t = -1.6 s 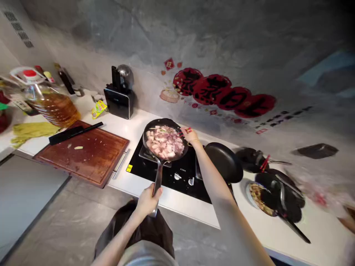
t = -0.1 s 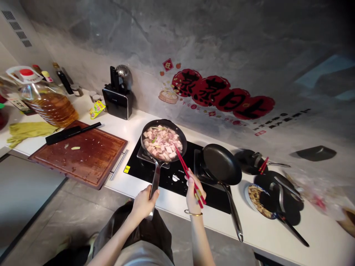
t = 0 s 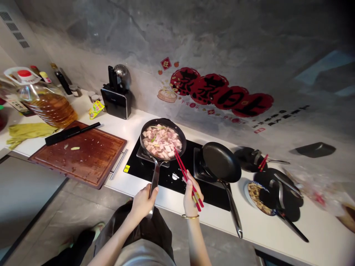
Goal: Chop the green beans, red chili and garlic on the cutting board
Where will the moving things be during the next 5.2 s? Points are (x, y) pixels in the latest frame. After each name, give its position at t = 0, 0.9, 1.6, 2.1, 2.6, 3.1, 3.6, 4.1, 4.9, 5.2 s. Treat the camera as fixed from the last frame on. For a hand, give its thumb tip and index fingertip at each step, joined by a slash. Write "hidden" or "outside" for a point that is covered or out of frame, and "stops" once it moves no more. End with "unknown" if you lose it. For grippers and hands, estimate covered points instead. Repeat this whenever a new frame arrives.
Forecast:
pair of red chopsticks: (188, 178) (187, 206) (177, 152) (165, 136) (168, 136) (185, 138) (193, 141) (188, 146) (158, 134) (176, 134)
left hand: (156, 189)/(154, 190) (195, 222)/(194, 216) (149, 196)/(149, 193) (159, 195)/(157, 190) stops
right hand: (188, 182)/(187, 173) (204, 216)/(196, 199) (180, 146)/(172, 142) (164, 134)/(162, 135) (167, 131)/(167, 135) (187, 132)/(185, 135) (197, 136)/(193, 139) (189, 140)/(188, 144) (155, 131)/(153, 133) (175, 129)/(175, 132)

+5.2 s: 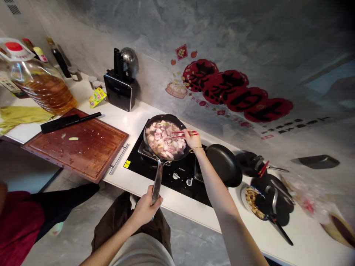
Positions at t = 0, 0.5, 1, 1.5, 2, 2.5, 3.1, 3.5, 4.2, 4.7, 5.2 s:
pair of red chopsticks: (184, 134) (175, 139) (186, 135) (194, 133) (187, 140) (191, 150) (198, 168) (103, 204) outside hidden outside
left hand: (160, 198)/(158, 194) (161, 198)/(158, 194) (160, 198)/(157, 194) (160, 198)/(158, 194) (161, 198)/(157, 194) (160, 198)/(157, 194) (153, 198)/(150, 184) (98, 227)/(108, 203) outside unknown
right hand: (183, 129)/(182, 132) (174, 137)/(172, 138) (187, 131)/(185, 133) (193, 130)/(191, 132) (187, 135)/(185, 137) unknown

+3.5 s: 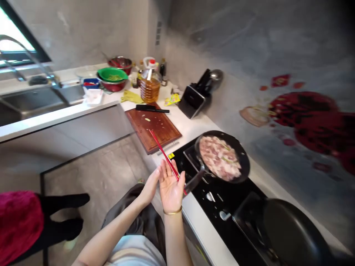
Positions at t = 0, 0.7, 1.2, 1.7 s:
pair of red chopsticks: (168, 160) (54, 118) (25, 95) (41, 86)
left hand: (159, 170)/(164, 165) (50, 114)/(64, 118) (22, 90)/(28, 94) (41, 84)/(43, 86)
right hand: (183, 171)/(172, 158) (51, 116)/(54, 114) (56, 84)/(54, 84) (63, 78)/(65, 78)

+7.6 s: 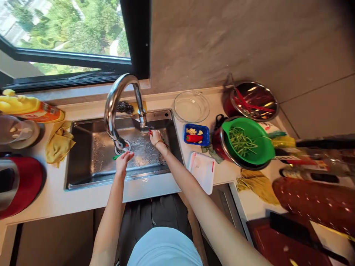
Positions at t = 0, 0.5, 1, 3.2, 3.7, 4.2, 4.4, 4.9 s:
pair of red chopsticks: (157, 138) (155, 131) (152, 124) outside outside outside (99, 254) outside
white plastic food tray: (202, 171) (202, 171) hidden hidden outside outside hidden hidden
left hand: (131, 153)/(131, 151) (161, 166)/(161, 163) unknown

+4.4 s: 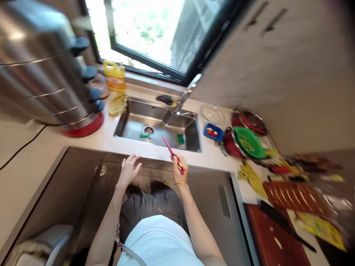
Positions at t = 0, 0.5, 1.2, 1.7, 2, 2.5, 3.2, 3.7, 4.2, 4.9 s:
pair of red chopsticks: (174, 156) (241, 175) (263, 184) outside outside outside (280, 187) (266, 161) (246, 151) (245, 147)
black cleaver: (282, 222) (282, 222) (282, 222) (282, 222) (282, 222) (282, 222) (282, 222) (282, 222) (282, 222) (272, 230)
left hand: (141, 164)/(141, 157) (231, 166)/(228, 157) (253, 181)/(248, 171) (223, 191)/(220, 187) (245, 216)/(242, 213) (260, 238)/(258, 237) (255, 190)/(254, 190) (254, 154)/(253, 154) (257, 156)/(258, 157) (275, 212)/(278, 216)
right hand: (175, 158)/(172, 154) (242, 186)/(242, 176) (262, 190)/(264, 183) outside outside outside (284, 191)/(284, 183) (268, 163)/(263, 159) (251, 155)/(247, 148) (303, 251)/(297, 243)

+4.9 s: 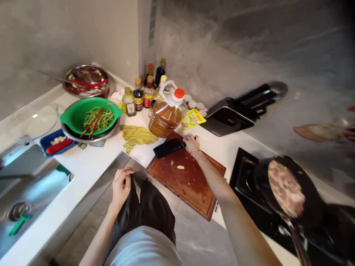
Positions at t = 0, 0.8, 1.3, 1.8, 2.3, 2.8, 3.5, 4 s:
black cleaver: (174, 146) (70, 178) (16, 199) (34, 200) (37, 191) (19, 201) outside outside
green and yellow sponge: (63, 170) (63, 170) (63, 170) (67, 161) (21, 190) outside outside outside
left hand: (128, 175)/(134, 173) outside (4, 166)/(10, 162) (63, 160)/(69, 158) (11, 193)/(9, 189) outside/(2, 206) outside outside
right hand: (187, 144)/(184, 141) (71, 187)/(79, 181) (19, 206)/(25, 204) (40, 199)/(45, 196) (33, 193)/(37, 191) (15, 206)/(20, 199) outside outside

